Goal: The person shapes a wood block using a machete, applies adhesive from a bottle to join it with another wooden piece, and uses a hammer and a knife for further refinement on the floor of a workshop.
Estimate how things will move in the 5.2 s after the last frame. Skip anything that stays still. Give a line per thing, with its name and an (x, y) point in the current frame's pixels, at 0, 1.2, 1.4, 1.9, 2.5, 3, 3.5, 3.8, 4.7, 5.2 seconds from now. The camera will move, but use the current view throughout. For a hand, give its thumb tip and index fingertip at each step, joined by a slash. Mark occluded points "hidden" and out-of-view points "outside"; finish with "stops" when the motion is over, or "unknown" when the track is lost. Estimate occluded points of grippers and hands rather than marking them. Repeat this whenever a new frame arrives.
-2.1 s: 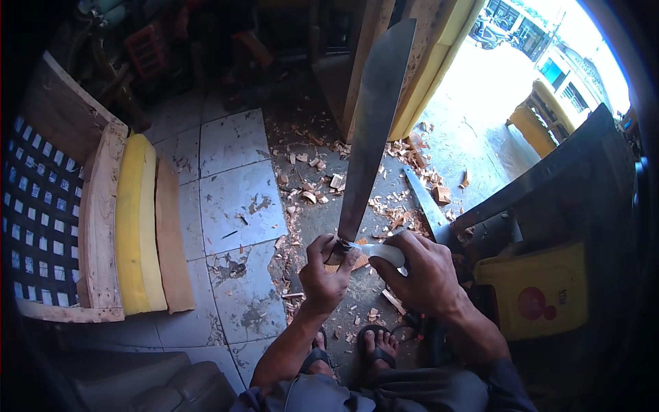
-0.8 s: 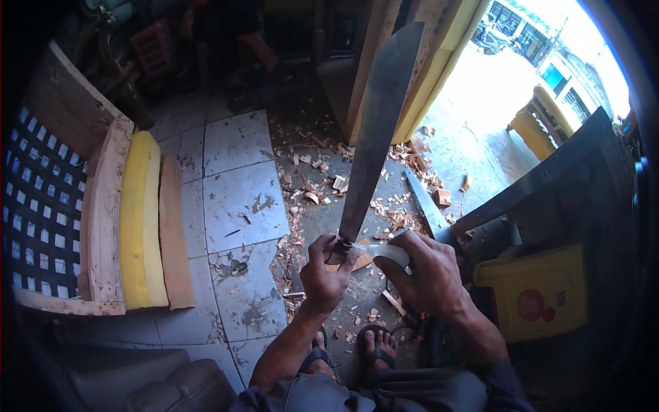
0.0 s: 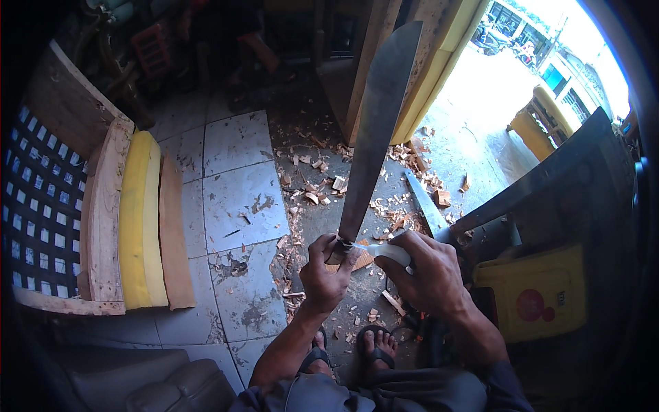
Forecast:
machete with wooden handle: (371, 157) (368, 154) (368, 155) (364, 154) (249, 217) (238, 228) stops
small white glue bottle: (387, 254) (388, 254) (388, 254) (394, 256) (414, 256) (407, 261) (411, 264) (413, 265) (413, 267) (417, 258)
left hand: (352, 252)/(331, 235) (352, 253)/(331, 236) (352, 253)/(331, 236) (352, 255)/(331, 237) (352, 262)/(332, 237) (350, 266)/(333, 240) stops
right hand: (382, 264)/(396, 252) (384, 263)/(399, 254) (383, 263)/(399, 254) (390, 265)/(403, 252) (399, 265)/(409, 254) (391, 272)/(401, 259) (393, 274)/(406, 261) (395, 275)/(406, 261) (394, 277)/(406, 263) (404, 265)/(410, 254)

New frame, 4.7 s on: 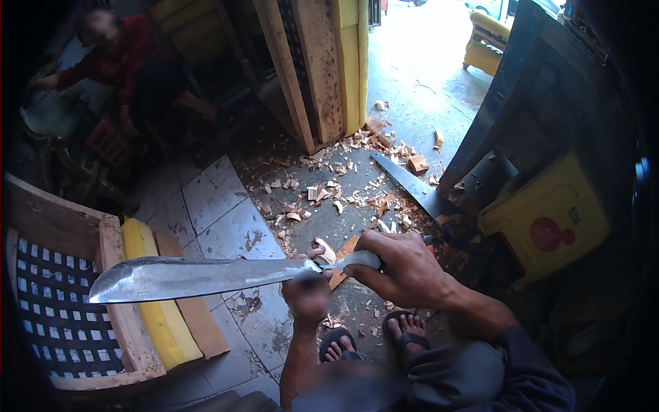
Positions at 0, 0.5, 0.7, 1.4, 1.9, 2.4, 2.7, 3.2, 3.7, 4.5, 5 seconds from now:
machete with wooden handle: (220, 276) (221, 275) (225, 278) (298, 258) (339, 247) (334, 231) (325, 251) (309, 240) (304, 233) (300, 232) (328, 227)
small white glue bottle: (360, 261) (367, 248) (391, 244) hidden hidden (386, 295) stops
left hand: (331, 272)/(305, 255) (329, 274)/(306, 258) (323, 275)/(298, 261) (336, 278)/(320, 264) (350, 285)/(328, 270) (355, 292)/(358, 285) (315, 261)/(340, 259) (294, 242)/(319, 243) (288, 236)/(315, 234) (286, 235)/(312, 232) (319, 246)/(342, 248)
right hand: (356, 273)/(365, 255) (364, 258)/(371, 243) (392, 255)/(389, 250) (353, 262)/(350, 234) (344, 262)/(341, 251) (319, 199)/(331, 197) (348, 225)/(351, 222) (381, 320)/(383, 318) (385, 317)/(384, 315) (380, 312)/(383, 311) (319, 207)/(345, 214)

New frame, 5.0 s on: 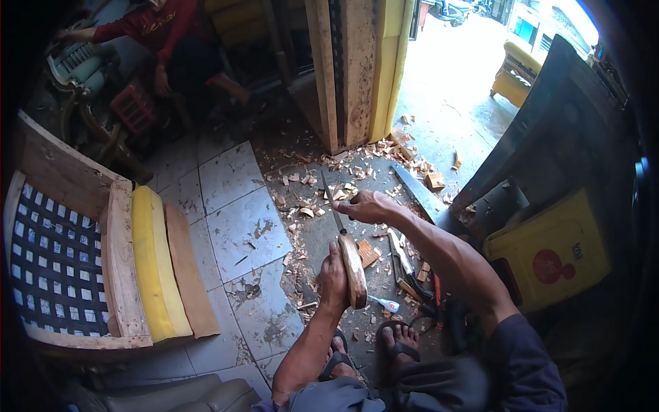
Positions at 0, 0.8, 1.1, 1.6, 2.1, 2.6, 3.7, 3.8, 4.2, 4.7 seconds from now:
machete with wooden handle: (341, 227) (341, 212) (331, 199) (317, 194) (262, 271) (248, 269) (239, 269) (246, 266) (289, 285) (314, 247)
left hand: (330, 243)/(351, 250) (365, 267)/(370, 264) (365, 271)/(359, 266) (357, 273)/(347, 271) (329, 290)/(320, 277) (319, 293)/(311, 281) (315, 299)/(307, 288) (321, 297)/(312, 286) (330, 293)/(320, 281) (347, 285)/(340, 280)
right hand: (336, 205)/(359, 217) (342, 227)/(352, 228) (338, 228)/(346, 229) (332, 235)/(348, 236) (382, 295)/(382, 292) (384, 313)/(386, 302) (359, 301)/(349, 286) (356, 308)/(344, 295) (365, 313)/(362, 309) (350, 277)/(353, 265)

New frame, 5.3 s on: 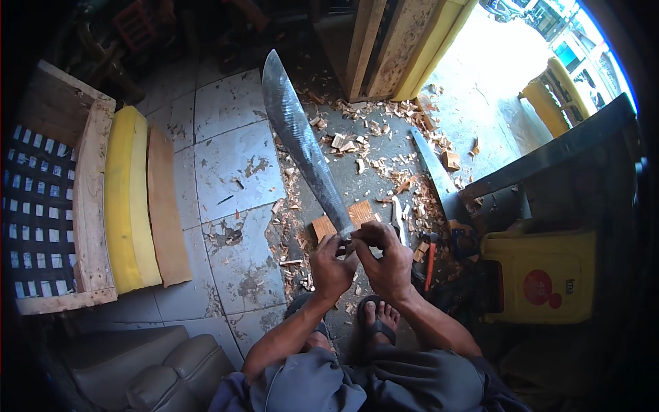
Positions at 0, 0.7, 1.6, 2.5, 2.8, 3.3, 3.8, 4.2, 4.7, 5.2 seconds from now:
machete with wooden handle: (314, 170) (329, 178) (341, 272) (228, 235) (229, 189) (210, 189) (283, 185) (340, 170) (384, 172) (398, 185)
thin wooden strip: (404, 266) (404, 266) (404, 266) (404, 266) (404, 266) (404, 266) (392, 255) (381, 230) (374, 229) (374, 234)
left hand: (355, 248)/(350, 237) (355, 248)/(345, 238) (350, 265)/(352, 247) (314, 255)/(307, 241) (302, 243)/(295, 231) (285, 247)/(278, 245) (308, 256)/(299, 249) (340, 257)/(327, 252) (350, 259)/(336, 248) (350, 261)/(338, 247)
right hand: (358, 242)/(364, 227) (376, 241)/(381, 222) (375, 256)/(370, 238) (435, 226)/(433, 223) (404, 259)/(402, 257) (368, 280)/(372, 275) (396, 250)/(398, 238) (381, 241)/(391, 205) (378, 241)/(383, 212) (377, 247)/(385, 217)

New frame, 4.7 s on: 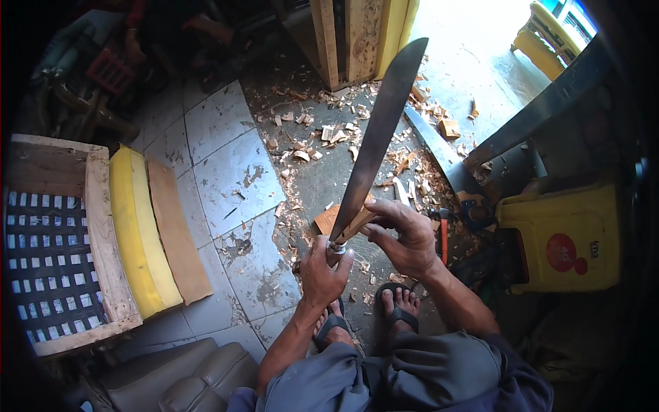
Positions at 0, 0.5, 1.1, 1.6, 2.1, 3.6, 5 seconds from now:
machete with wooden handle: (371, 157) (388, 167) (410, 185) (383, 227) (309, 253) (276, 239) (266, 252)
hammer with orange handle: (445, 243) (445, 243) (445, 243) (445, 243) (445, 243) (361, 266) (387, 292)
thin wooden strip: (356, 222) (359, 227) (367, 236) (364, 246) (335, 253) (320, 239) hidden
left hand: (351, 252)/(336, 243) (352, 254)/(338, 241) (369, 254)/(354, 237) (366, 253)/(355, 234) (345, 260)/(341, 243) (333, 238)/(329, 232) (313, 260)/(302, 246)
right hand: (367, 232)/(365, 203) (369, 238)/(369, 207) (370, 246)/(371, 223) (368, 254)/(364, 238) (409, 243)/(412, 225) (396, 290)/(371, 256) (393, 301)/(391, 289)

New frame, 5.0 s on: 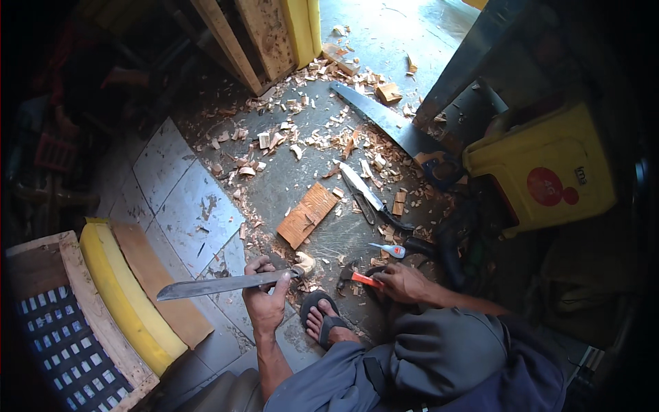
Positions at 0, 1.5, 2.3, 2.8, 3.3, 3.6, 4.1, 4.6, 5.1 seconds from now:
machete with wooden handle: (235, 283) (252, 266) (254, 256) (240, 256) (246, 251) stops
thin wooden strip: hidden (308, 257) (292, 268) (297, 264) (326, 224) (329, 228) (297, 207) (301, 210) (304, 214)
knife with black handle: (369, 195) (369, 195) (369, 195) (369, 195) (369, 195) (369, 195) (369, 195) (361, 191) (316, 209)
left hand: (285, 274)/(270, 264) (292, 282)/(281, 268) (289, 275)/(280, 263) (278, 275)/(269, 261) (241, 250)/(240, 241) (265, 240)/(247, 225) (294, 207)/(285, 204) (301, 213)/(288, 219) (302, 222)/(292, 227)
right hand: (383, 285)/(378, 274) (304, 262)/(312, 237) (294, 278)/(295, 261) (298, 260)/(302, 248) (327, 202)/(329, 199) (320, 214)/(322, 205) (386, 221)/(390, 202) (361, 220)/(365, 212) (325, 231)/(333, 225)

